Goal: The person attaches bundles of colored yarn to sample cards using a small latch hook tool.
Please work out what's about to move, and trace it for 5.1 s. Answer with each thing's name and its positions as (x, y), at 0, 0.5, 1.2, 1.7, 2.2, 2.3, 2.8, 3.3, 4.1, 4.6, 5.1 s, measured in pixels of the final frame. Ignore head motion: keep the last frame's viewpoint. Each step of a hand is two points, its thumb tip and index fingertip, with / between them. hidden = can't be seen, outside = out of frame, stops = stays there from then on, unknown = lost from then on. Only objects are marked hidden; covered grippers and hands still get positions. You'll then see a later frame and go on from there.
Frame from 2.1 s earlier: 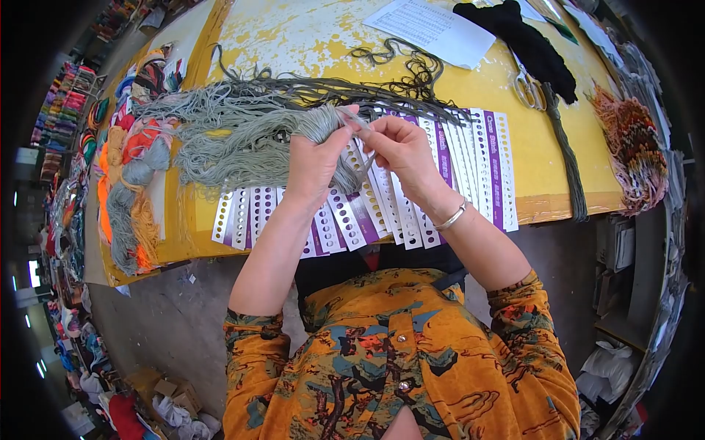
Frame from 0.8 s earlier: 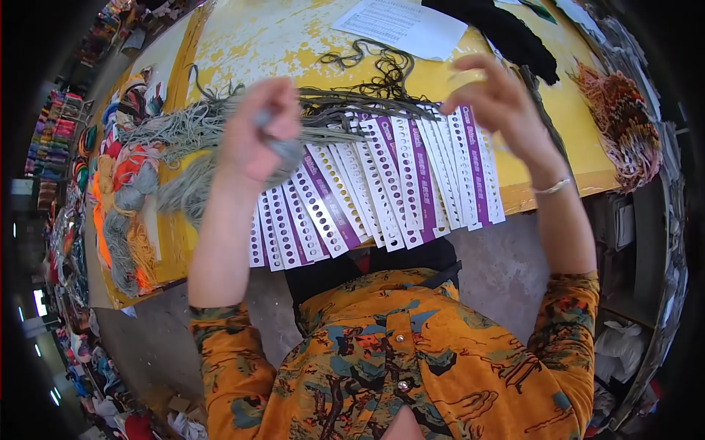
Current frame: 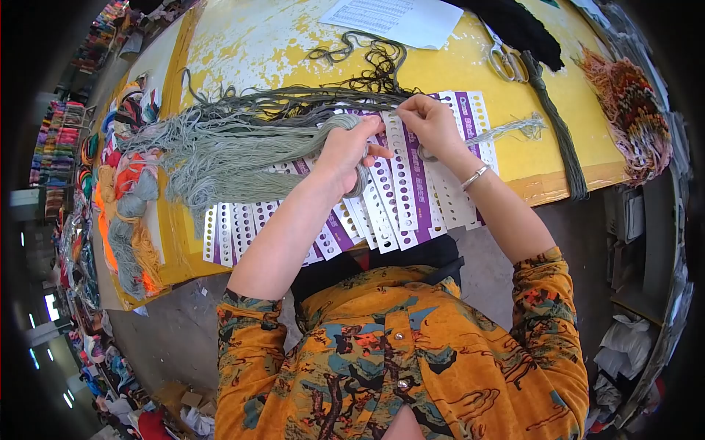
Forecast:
large grey-green yarn bundle: (264, 154) (267, 154) (269, 151) (261, 153) (269, 149) (268, 149) (241, 156) (207, 160) (222, 171) stops
thin bunch of grey-green yarn strands: (479, 137) (476, 137) (477, 135) (474, 136) (477, 133) (477, 132) (309, 117) (316, 134) hidden hidden hidden
left hand: (378, 119)/(382, 122) (388, 132)/(390, 130) (381, 126)/(386, 139) (369, 129)/(370, 142) (385, 134)/(385, 141) (384, 130)/(383, 136) (213, 104)/(204, 119) (229, 103)/(254, 88) (287, 121)/(313, 99) (292, 121)/(318, 102) (297, 122)/(320, 104)
right hand: (401, 111)/(402, 111) (398, 118)/(399, 118) (394, 125)/(393, 122) (383, 131)/(390, 124) (382, 116)/(388, 117) (381, 115)/(386, 117) (394, 122)/(391, 115) (380, 125)/(382, 118) (327, 119)/(326, 125) (328, 118)/(323, 127) (321, 126)/(326, 128)

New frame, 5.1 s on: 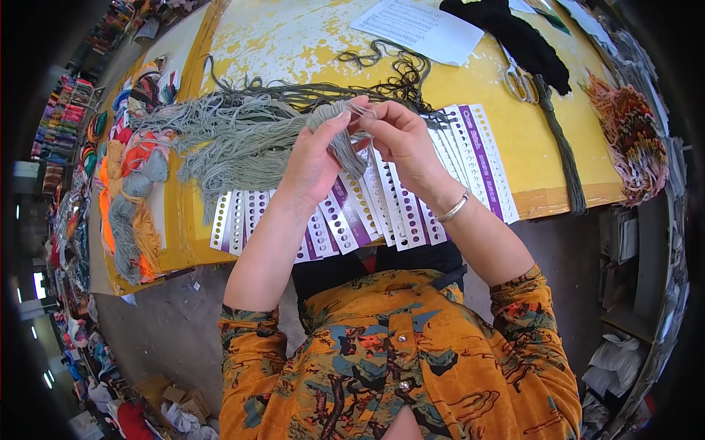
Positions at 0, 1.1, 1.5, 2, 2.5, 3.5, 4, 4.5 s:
large grey-green yarn bundle: (262, 148) (198, 192) (276, 141) (298, 143) (299, 144) (294, 141) stops
thin bunch of grey-green yarn strands: (361, 114) (597, 128) (506, 136) (506, 144) (502, 151) stops
white and purple punched sample card: hidden hidden hidden (461, 185) (461, 186) (449, 187) stops
left hand: (343, 112)/(362, 101) (82, 141)/(93, 117) (390, 105)/(399, 97) (421, 121)/(423, 128) (433, 138)/(430, 138) (422, 136)/(426, 138) (424, 135)/(429, 138) (413, 134)/(411, 139)

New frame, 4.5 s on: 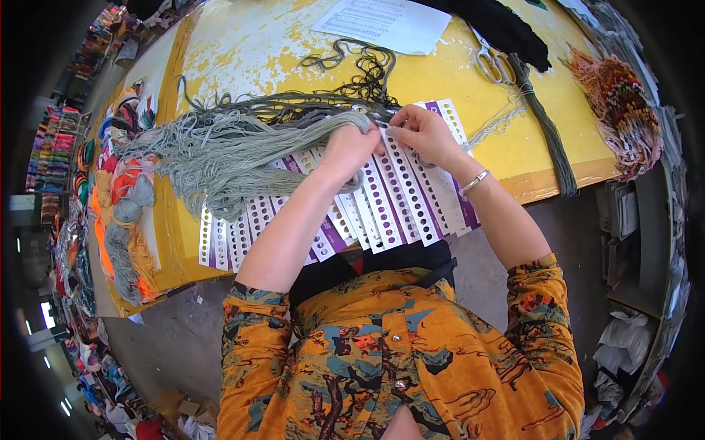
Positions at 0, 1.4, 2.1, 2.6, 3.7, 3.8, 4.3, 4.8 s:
large grey-green yarn bundle: (256, 156) (251, 162) (231, 172) (216, 175) (257, 154) (257, 155) (260, 155) (250, 156)
thin bunch of grey-green yarn strands: (476, 140) (468, 133) (304, 134) (345, 135) (377, 132) (377, 133) (383, 130) (364, 132)
white and purple punched sample card: (418, 185) (414, 187) (401, 190) (402, 188) (413, 188) stops
left hand: (378, 133)/(378, 137) (360, 114)/(352, 122) (191, 109)/(210, 88) (275, 117)/(308, 83) (377, 134)/(371, 138) (372, 136)/(365, 139) (380, 138)/(374, 130) (352, 129)/(343, 145)
right hand: (397, 132)/(397, 127) (387, 112)/(396, 119) (393, 137)/(394, 126) (384, 137)/(385, 135) (389, 135)/(391, 131) (391, 135)/(393, 130) (397, 132)/(398, 126) (383, 139)/(386, 124)

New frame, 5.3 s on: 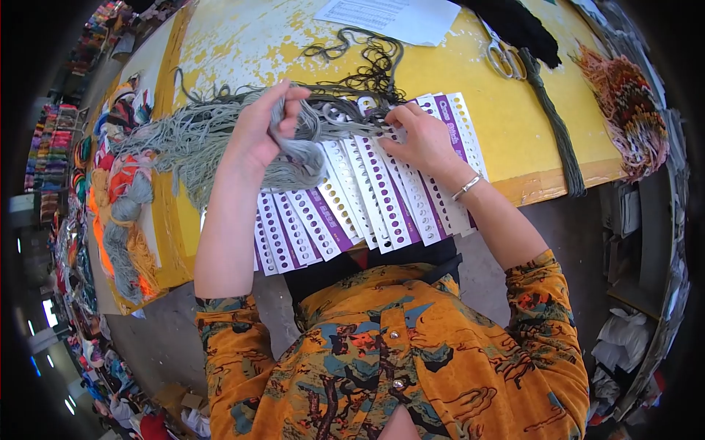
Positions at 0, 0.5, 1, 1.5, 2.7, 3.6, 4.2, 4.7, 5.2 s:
large grey-green yarn bundle: (248, 148) (238, 166) (230, 173) (229, 175) (234, 172) (196, 160) (174, 198) (228, 162) (256, 165)
thin bunch of grey-green yarn strands: hidden hidden (327, 128) (319, 132) (330, 131) (323, 22) (601, 127) (461, 130) (494, 130)
left hand: (284, 81)/(306, 90) (324, 116)/(355, 98) (309, 136)/(342, 112) (322, 142)/(326, 116) (310, 128)/(334, 117) (89, 184)/(88, 186) (70, 162)/(75, 141) (332, 90)/(349, 62) (391, 123)/(390, 114)
right hand: (385, 140)/(392, 123) (338, 133)/(338, 133) (340, 136)/(341, 143) (337, 148)/(338, 150) (341, 140)/(340, 145) outside unknown

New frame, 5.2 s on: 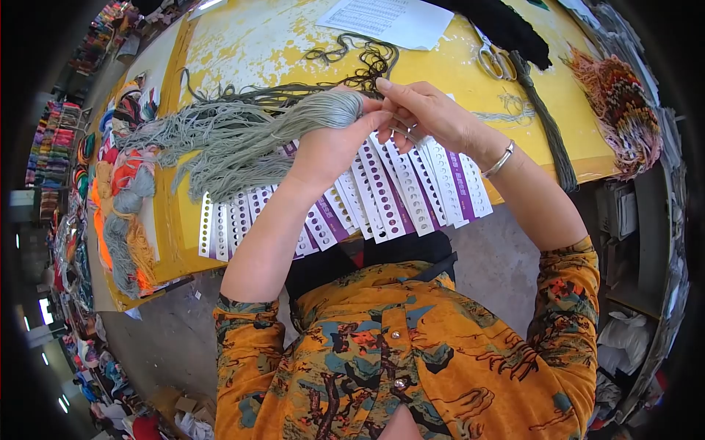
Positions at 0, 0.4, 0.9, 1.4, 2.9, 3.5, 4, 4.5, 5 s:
large grey-green yarn bundle: (259, 148) (265, 149) (269, 152) (279, 149) (269, 153) (277, 148) (273, 150) (245, 149) (219, 154)
thin bunch of grey-green yarn strands: (479, 115) (469, 116) (469, 116) (472, 118) (468, 119) (472, 119) (471, 119) (366, 122) (295, 114)
white and purple punched sample card: hidden (435, 178) (428, 176) (432, 176) (424, 183) stops
left hand: (384, 111)/(383, 105) (384, 115)/(381, 123) (384, 117)/(389, 125) (401, 133)/(397, 124) (388, 130)/(383, 138) (391, 134)/(392, 135) (379, 122)/(370, 135) (309, 100)/(308, 112) (163, 92)/(171, 93)
right hand: (381, 83)/(384, 127) (387, 130)/(392, 125) (407, 115)/(410, 113) (408, 114)/(408, 113) (391, 130)/(398, 126) (396, 125)/(396, 119) (390, 113)/(398, 118) (390, 116)/(397, 121) (399, 128)/(396, 121)

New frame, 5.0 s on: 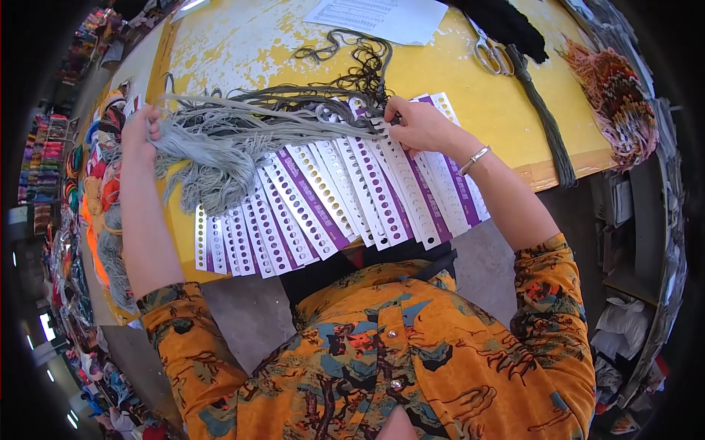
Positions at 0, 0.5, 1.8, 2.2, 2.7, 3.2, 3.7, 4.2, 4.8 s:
large grey-green yarn bundle: (209, 163) (196, 173) (222, 177) (221, 173) (222, 175) (222, 174) (178, 176) (166, 210) (202, 175)
thin bunch of grey-green yarn strands: (286, 119) (328, 131) hidden hidden hidden hidden hidden hidden hidden
thin bunch of grey-green yarn strands: hidden hidden (299, 136) (300, 134) (303, 137) (307, 137) (346, 57) (613, 86) (528, 98)
left hand: (147, 103)/(154, 103) (231, 112)/(266, 91) (305, 151)/(301, 119) (302, 149)/(301, 121) (298, 148)/(303, 121) (293, 143)/(303, 121) (95, 175)/(97, 187) (52, 221)/(55, 216) (112, 87)/(134, 48)
right hand: (397, 130)/(393, 123) (374, 127)/(373, 122) (323, 147)/(321, 151) (323, 145)/(323, 150) (322, 148)/(323, 151) (317, 153)/(318, 151) outside unknown

